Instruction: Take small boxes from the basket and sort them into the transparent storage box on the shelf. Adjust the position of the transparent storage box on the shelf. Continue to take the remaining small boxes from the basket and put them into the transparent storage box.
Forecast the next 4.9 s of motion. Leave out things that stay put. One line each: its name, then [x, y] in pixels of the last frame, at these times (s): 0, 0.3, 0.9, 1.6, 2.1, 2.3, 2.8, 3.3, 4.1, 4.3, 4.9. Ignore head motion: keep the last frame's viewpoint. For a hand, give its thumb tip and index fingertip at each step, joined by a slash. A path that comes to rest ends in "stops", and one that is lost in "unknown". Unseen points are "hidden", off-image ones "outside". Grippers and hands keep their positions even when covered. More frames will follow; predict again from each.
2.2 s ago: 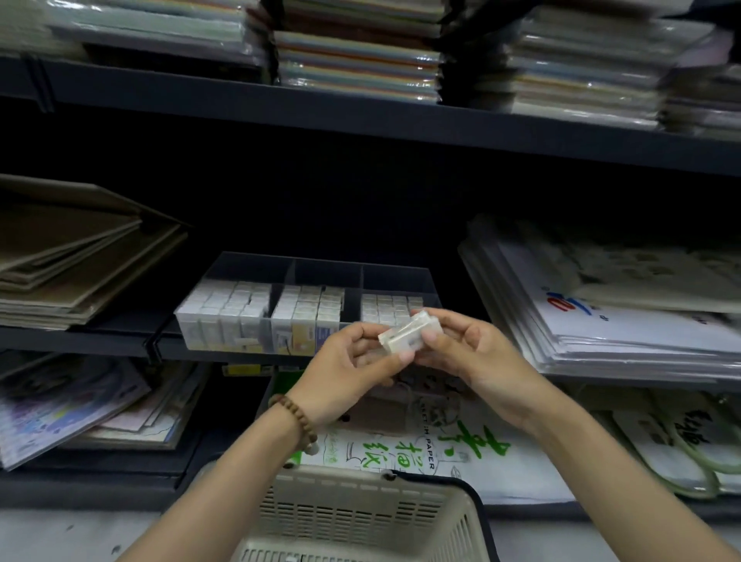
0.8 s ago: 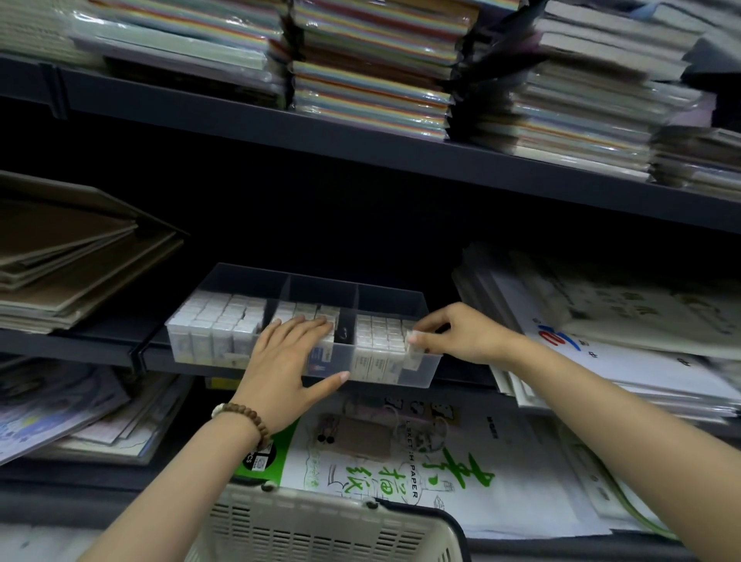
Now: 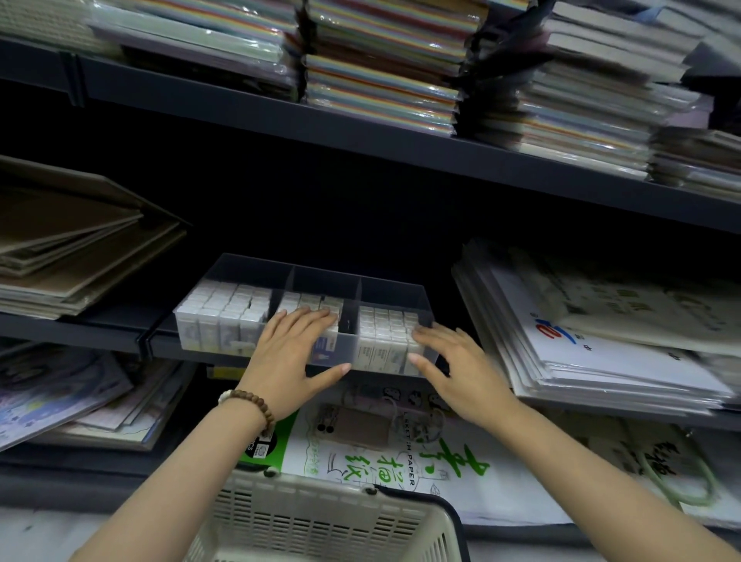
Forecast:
transparent three-compartment storage box: [307, 319] [309, 317] [326, 331] [309, 332] [339, 323] [344, 321] [354, 322] [377, 328] [384, 332] stops
left hand: [352, 360]/[339, 303] [322, 348]/[301, 283] [223, 339]/[205, 359] [231, 316]/[213, 310] [319, 359]/[300, 325] [320, 351]/[322, 308] [275, 317]/[232, 275] [268, 331]/[254, 314] [270, 556]/[266, 533] outside outside
right hand: [407, 352]/[408, 324] [395, 347]/[414, 320] [352, 375]/[423, 332] [249, 403]/[358, 328] [416, 361]/[431, 337] [339, 391]/[358, 345] [431, 365]/[440, 368] [475, 348]/[489, 326] outside/[370, 543] outside outside

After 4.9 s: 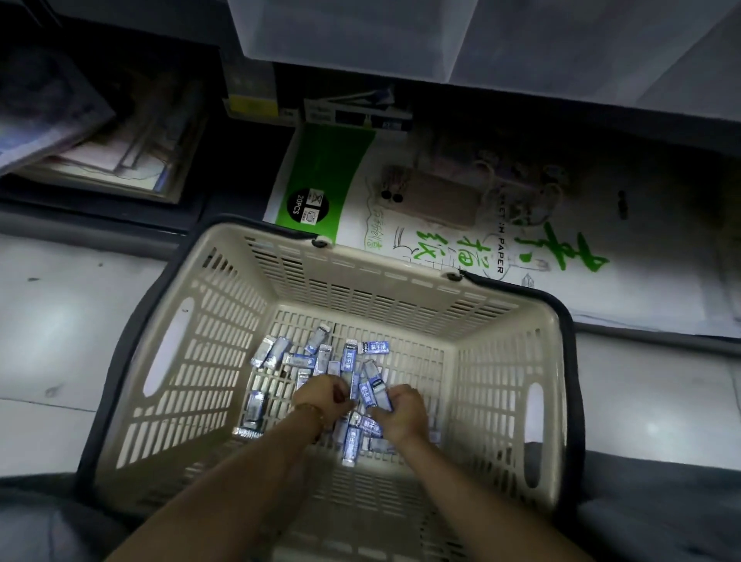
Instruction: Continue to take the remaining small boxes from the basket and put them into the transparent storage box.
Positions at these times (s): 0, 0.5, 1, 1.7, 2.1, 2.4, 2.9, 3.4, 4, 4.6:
bunch of small blue-and-white boxes: [376, 392] [370, 390] [388, 338] [419, 289] [358, 185] [412, 196] [418, 168] outside outside outside
left hand: [355, 397]/[346, 393] [351, 392]/[349, 386] [343, 308]/[330, 312] [422, 224]/[430, 279] [351, 140]/[363, 190] [381, 130]/[407, 166] [450, 214]/[440, 161] unknown
right hand: [369, 408]/[384, 400] [368, 392]/[374, 401] [387, 330]/[383, 333] [421, 324]/[411, 302] [526, 197]/[512, 163] [484, 223]/[446, 175] [475, 182]/[453, 135] outside outside outside

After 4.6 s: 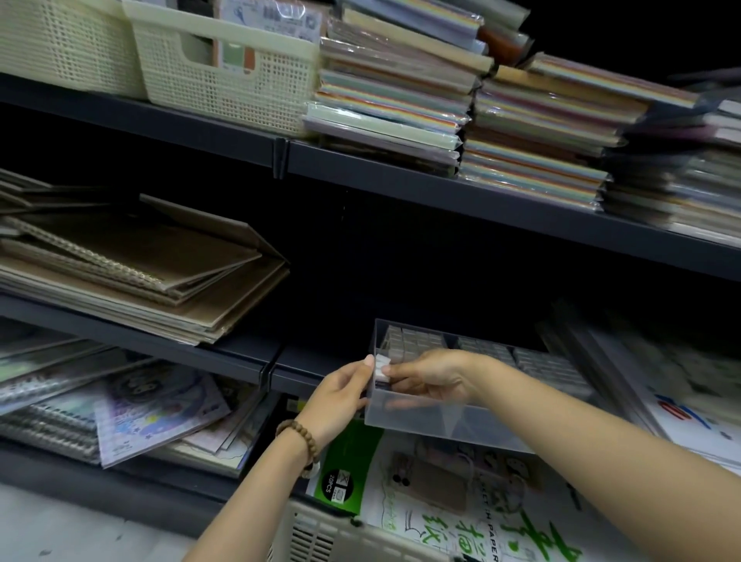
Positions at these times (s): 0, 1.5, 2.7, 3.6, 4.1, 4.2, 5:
bunch of small blue-and-white boxes: hidden outside outside [451, 521] [434, 486] [427, 479] [431, 490]
left hand: [375, 361]/[389, 363] outside outside [456, 524]/[438, 534] [420, 470]/[416, 477] [412, 465]/[409, 471] [441, 486]/[424, 485]
right hand: [379, 372]/[382, 374] outside outside [457, 510]/[437, 517] [484, 469]/[472, 464] [485, 470]/[478, 452] [463, 490]/[454, 495]

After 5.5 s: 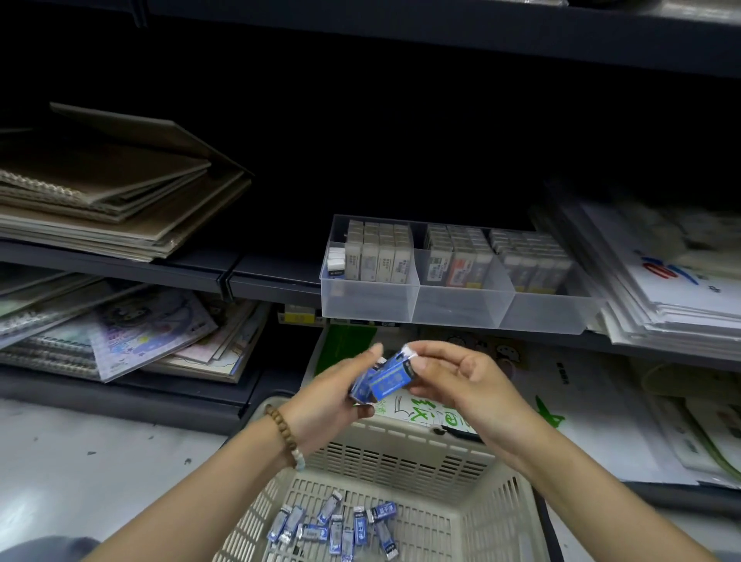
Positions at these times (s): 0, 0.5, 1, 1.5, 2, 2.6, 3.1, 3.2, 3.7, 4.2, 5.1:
bunch of small blue-and-white boxes: [386, 378] [390, 356] [353, 246] [342, 255] [335, 266] [332, 279] stops
bunch of small blue-and-white boxes: [386, 538] [386, 538] [386, 538] [386, 538] [386, 538] [386, 538] [386, 538] [386, 538] [383, 508] [386, 502] [370, 488]
left hand: [386, 351]/[392, 370] [397, 373]/[389, 347] [305, 253]/[314, 235] [345, 287]/[336, 258] [347, 292]/[333, 262] [337, 318]/[329, 281] [334, 521]/[321, 501] [334, 540]/[323, 526] [331, 512]/[323, 510] [339, 522]/[333, 515] [328, 505]/[322, 513]
right hand: [409, 361]/[401, 351] [413, 359]/[398, 342] [367, 234]/[358, 233] [341, 241]/[342, 241] [331, 257]/[339, 265] [363, 264]/[362, 256] [420, 524]/[418, 529] [420, 549]/[420, 556] [377, 548]/[394, 539] [391, 540]/[403, 533] [380, 519]/[387, 492]

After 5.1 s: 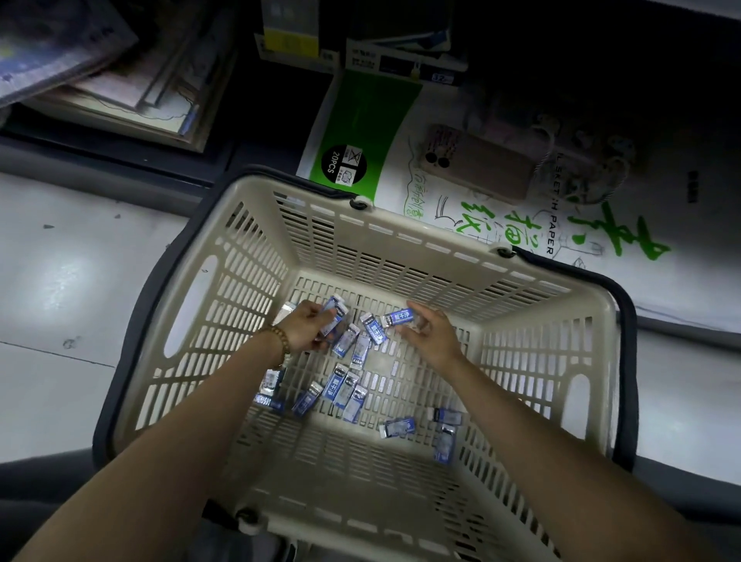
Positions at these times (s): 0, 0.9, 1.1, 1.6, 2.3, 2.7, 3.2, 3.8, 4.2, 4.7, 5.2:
bunch of small blue-and-white boxes: [397, 317] [447, 245] [511, 214] [606, 3] hidden hidden outside outside outside outside outside
left hand: [337, 311]/[330, 317] [362, 206]/[368, 237] [389, 127]/[400, 175] [644, 1]/[664, 2] unknown
right hand: [395, 327]/[405, 302] [446, 221]/[432, 234] [526, 172]/[504, 163] outside unknown

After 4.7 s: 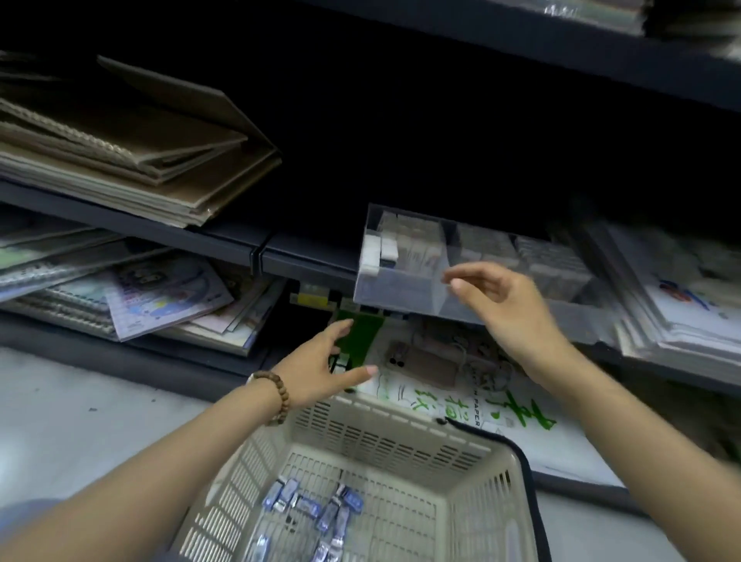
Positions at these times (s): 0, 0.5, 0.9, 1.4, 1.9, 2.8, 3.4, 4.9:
bunch of small blue-and-white boxes: outside outside outside outside outside [359, 527] [433, 393] [427, 295]
left hand: [378, 366]/[356, 313] [328, 527]/[312, 540] [321, 561]/outside [334, 561]/outside outside [344, 528]/[339, 517] [399, 380]/[406, 361] [409, 288]/[410, 260]
right hand: [449, 281]/[438, 272] [421, 561]/outside outside outside outside [367, 516]/[363, 520] [429, 384]/[427, 385] [427, 296]/[410, 277]

